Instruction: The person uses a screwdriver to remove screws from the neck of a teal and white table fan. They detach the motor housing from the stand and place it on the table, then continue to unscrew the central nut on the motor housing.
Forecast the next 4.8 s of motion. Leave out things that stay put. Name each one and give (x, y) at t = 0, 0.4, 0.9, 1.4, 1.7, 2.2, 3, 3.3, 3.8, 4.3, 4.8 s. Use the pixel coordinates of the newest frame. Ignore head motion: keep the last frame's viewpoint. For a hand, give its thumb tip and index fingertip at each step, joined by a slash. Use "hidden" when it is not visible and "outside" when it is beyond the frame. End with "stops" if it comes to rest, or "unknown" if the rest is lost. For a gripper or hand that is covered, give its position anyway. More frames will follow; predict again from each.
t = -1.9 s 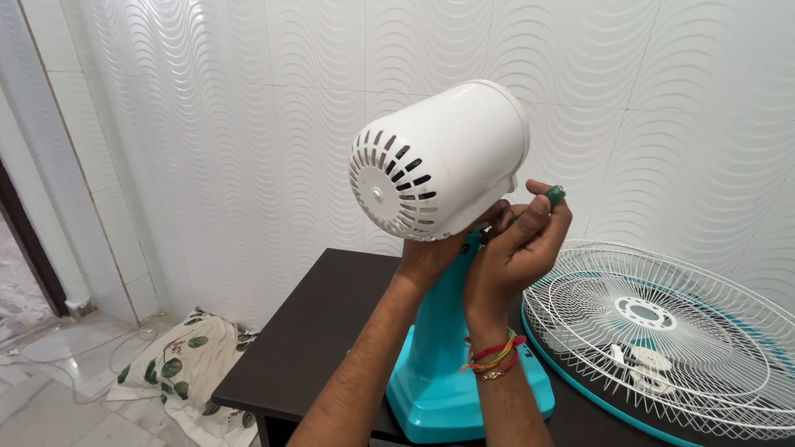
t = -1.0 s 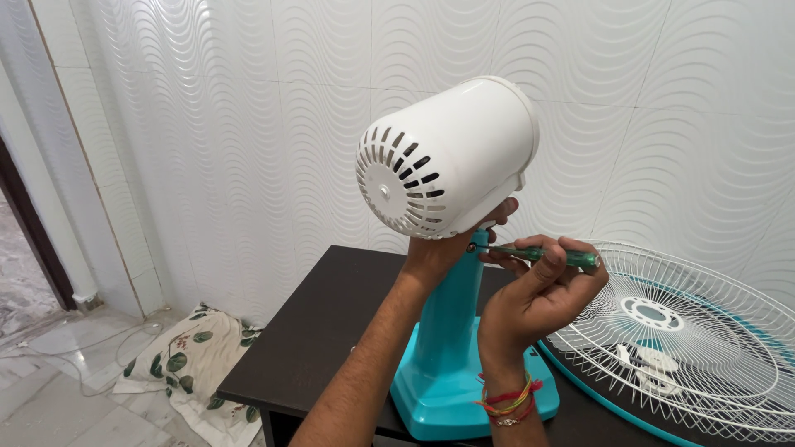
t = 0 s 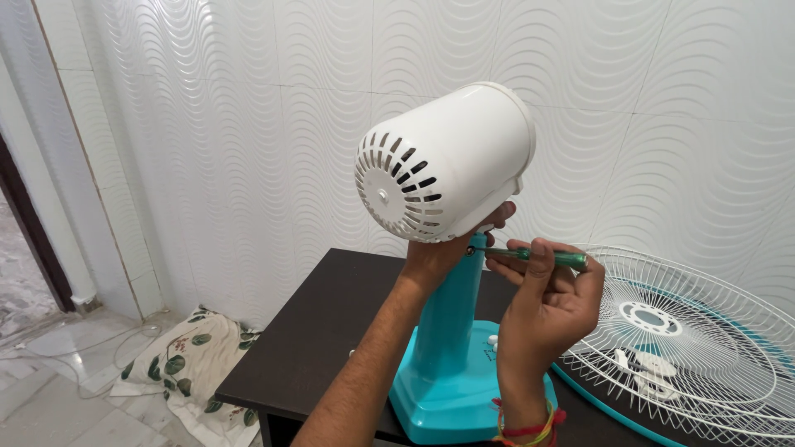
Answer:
green-handled screwdriver: (532, 256) (535, 234) (541, 239) (536, 223) (533, 217) (539, 227) (536, 243) (536, 246) (536, 250) (516, 292) (516, 301)
left hand: (499, 215)/(505, 207) (494, 213)/(503, 208) (500, 214)/(501, 212) (492, 212)/(489, 222) (491, 209)/(489, 220) (491, 209)/(488, 215) (506, 216)/(504, 221) (498, 207)/(492, 208) (500, 212)/(496, 216) (505, 217)/(507, 209) (504, 212)/(506, 206)
right hand: (542, 241)/(545, 243) (546, 216)/(543, 220) (534, 228)/(524, 225) (537, 210)/(518, 216) (533, 206)/(513, 210) (543, 218)/(522, 216) (539, 220)/(521, 224) (538, 222)/(518, 231) (533, 223)/(517, 233) (462, 266)/(482, 253) (469, 263)/(482, 249)

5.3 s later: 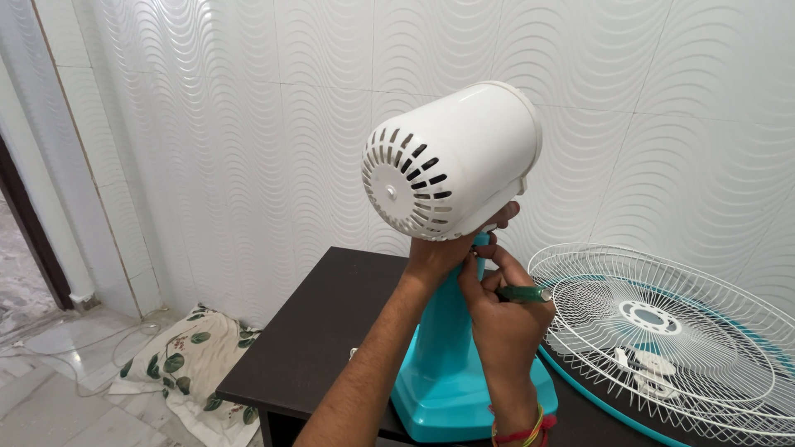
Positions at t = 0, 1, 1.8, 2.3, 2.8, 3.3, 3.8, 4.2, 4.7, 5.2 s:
white fan motor housing: (452, 160) (449, 162) (444, 164) (441, 167) (437, 168) (438, 164) (432, 166) (429, 163) (418, 160) (418, 161)
green-handled screwdriver: (515, 293) (516, 314) (523, 279) (532, 286) (531, 291) (567, 297) (589, 317) (638, 350) (587, 379) (592, 373)
brass-colored bolt: (473, 252) (474, 252) (477, 249) (476, 251) (477, 254) (499, 244) (525, 277) (570, 343) (561, 409) (568, 397)
left hand: (508, 217)/(506, 213) (508, 217)/(507, 210) (500, 216)/(508, 203) (498, 217)/(506, 204) (493, 214)/(503, 201) (491, 217)/(505, 201) (493, 213)/(503, 201) (510, 206)/(500, 201) (503, 208)/(502, 206) (500, 206)/(502, 204)
right hand: (466, 260)/(475, 248) (469, 267)/(482, 260) (470, 262)/(482, 256) (478, 264)/(486, 251) (481, 269)/(485, 253) (503, 268)/(511, 250) (522, 301)/(531, 284) (574, 363)/(577, 354) (568, 425)/(565, 411) (571, 414)/(571, 403)

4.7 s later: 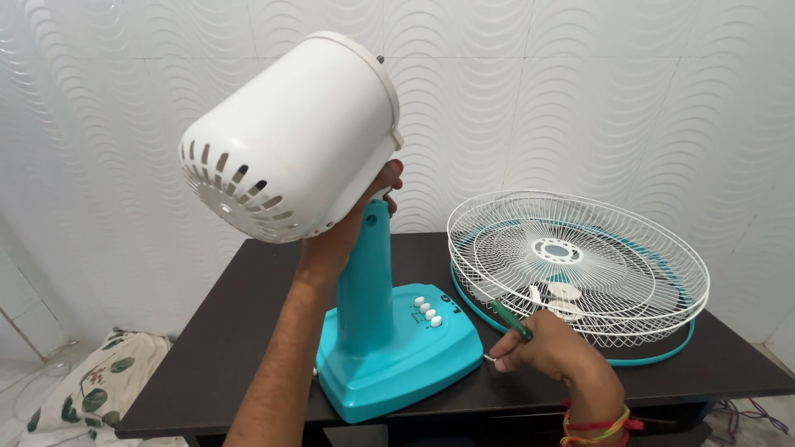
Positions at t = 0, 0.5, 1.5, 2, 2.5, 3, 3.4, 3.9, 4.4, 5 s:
white fan motor housing: (292, 137) (290, 138) (295, 141) (284, 147) (284, 153) (289, 150) (280, 156) (273, 162) (271, 167) (269, 171)
green-handled screwdriver: (513, 323) (518, 316) (474, 289) (451, 283) (466, 230) (441, 210) (391, 191) (387, 198) (397, 204) (392, 198)
left hand: (393, 175)/(395, 173) (388, 173)/(393, 171) (395, 175)/(397, 174) (391, 169)/(388, 173) (386, 169)/(388, 167) (386, 175)/(392, 168) (379, 172)/(385, 165) (374, 167)/(379, 168) stops
right hand: (502, 369)/(499, 357) (505, 358)/(504, 348) (452, 296)/(464, 326) (426, 283)/(431, 309) (415, 230)/(422, 222) (403, 192)/(397, 210) (370, 222)/(359, 210) (371, 225)/(357, 218) (396, 209)/(367, 222) (391, 213)/(363, 205)

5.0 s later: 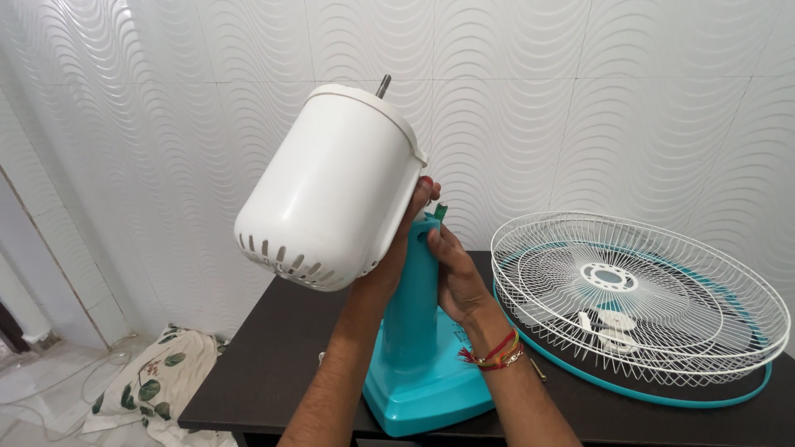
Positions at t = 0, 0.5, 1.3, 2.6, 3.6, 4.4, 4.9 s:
white fan motor housing: (329, 186) (315, 191) (271, 188) (236, 259) (296, 257) (324, 275) (324, 281)
teal fan stand: (414, 338) (414, 338) (414, 338) (409, 331) (402, 330) (401, 321) (399, 312)
green-handled screwdriver: (440, 215) (441, 218) (441, 215) (439, 215) (434, 215) (426, 205) (419, 196)
left hand: (425, 186)/(428, 182) (407, 177)/(414, 176) (374, 165)/(382, 171) (320, 234)/(328, 234) (353, 242)/(354, 242) (366, 245)/(379, 250) (365, 243)/(378, 249)
right hand: (439, 230)/(410, 220) (436, 226)/(409, 227) (433, 225)/(410, 227) (427, 224)/(410, 233) (417, 222)/(403, 232) (409, 209)/(395, 223) (402, 196)/(391, 216)

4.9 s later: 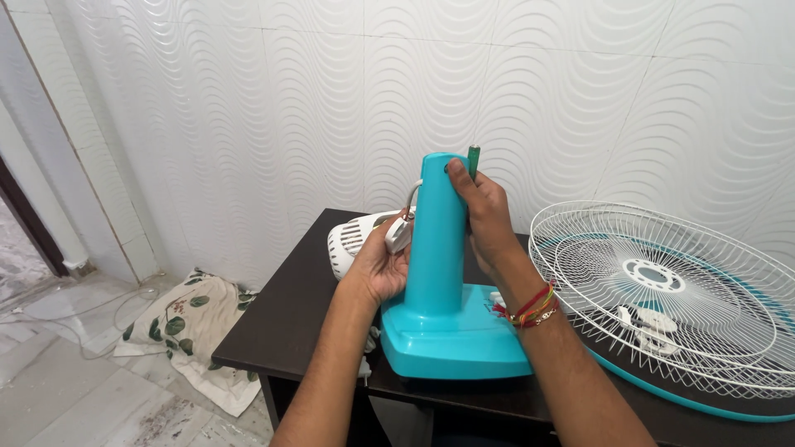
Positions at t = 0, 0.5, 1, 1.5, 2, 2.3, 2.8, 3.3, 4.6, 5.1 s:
teal fan stand: (439, 284) (439, 278) (438, 273) (437, 267) (436, 272) (435, 277) stops
left hand: (405, 211)/(418, 219) (401, 214)/(414, 220) (390, 219)/(404, 231) (369, 242)/(393, 260) (396, 344)/(405, 281) (395, 341)/(394, 290) (400, 376)/(380, 290) (310, 249)/(305, 272) (410, 255)/(404, 218) (398, 263)/(388, 206)
right hand: (456, 163)/(439, 184) (453, 157)/(436, 181) (448, 150)/(440, 184) (449, 147)/(443, 180) (448, 145)/(446, 181) (449, 146)/(453, 186) (447, 149)/(445, 184) (446, 150)/(444, 184) (445, 153)/(441, 184) (448, 145)/(446, 180)

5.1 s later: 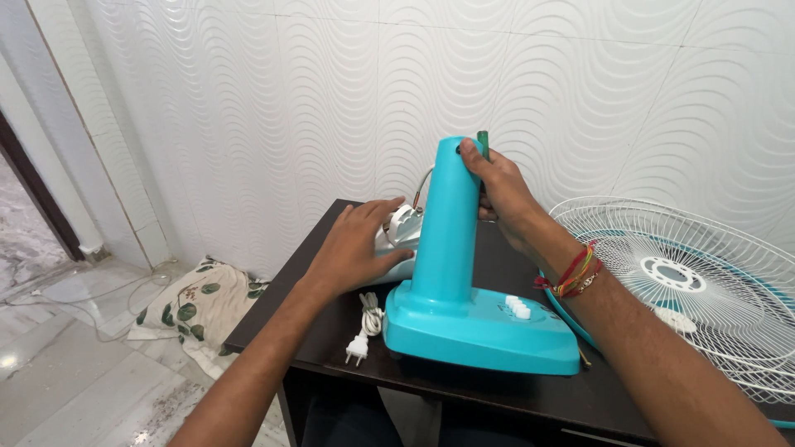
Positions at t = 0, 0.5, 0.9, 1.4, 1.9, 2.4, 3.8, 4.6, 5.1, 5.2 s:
white fan motor housing: (385, 248) (376, 251) (376, 251) (376, 251) (376, 251) (376, 251) (376, 251) (410, 277) (420, 277) (434, 274)
teal fan stand: (446, 277) (433, 274) (424, 306) (388, 352) (411, 374) (412, 382) (381, 404) (308, 368) (227, 359) (211, 354)
green-handled screwdriver: (483, 148) (488, 157) (492, 200) (477, 285) hidden hidden (591, 327) (469, 258) (482, 278) (490, 285)
white power cord with plug: (366, 327) (344, 328) (331, 407) hidden hidden hidden hidden hidden hidden hidden
left hand: (410, 258)/(401, 199) (384, 333)/(387, 266) (348, 343)/(362, 321) (255, 372)/(296, 349) (310, 407)/(334, 380) (310, 407)/(338, 384) (277, 403)/(307, 384) (207, 312)/(247, 314) (196, 276)/(242, 281) (190, 268)/(238, 273)
right hand: (466, 136)/(462, 173) (465, 144)/(465, 182) (463, 182)/(464, 218) (484, 234)/(460, 270) (503, 279)/(467, 302) (485, 309)/(481, 313) (572, 336)/(587, 337) (459, 266)/(453, 240) (476, 287)/(481, 276) (484, 293)/(490, 287)

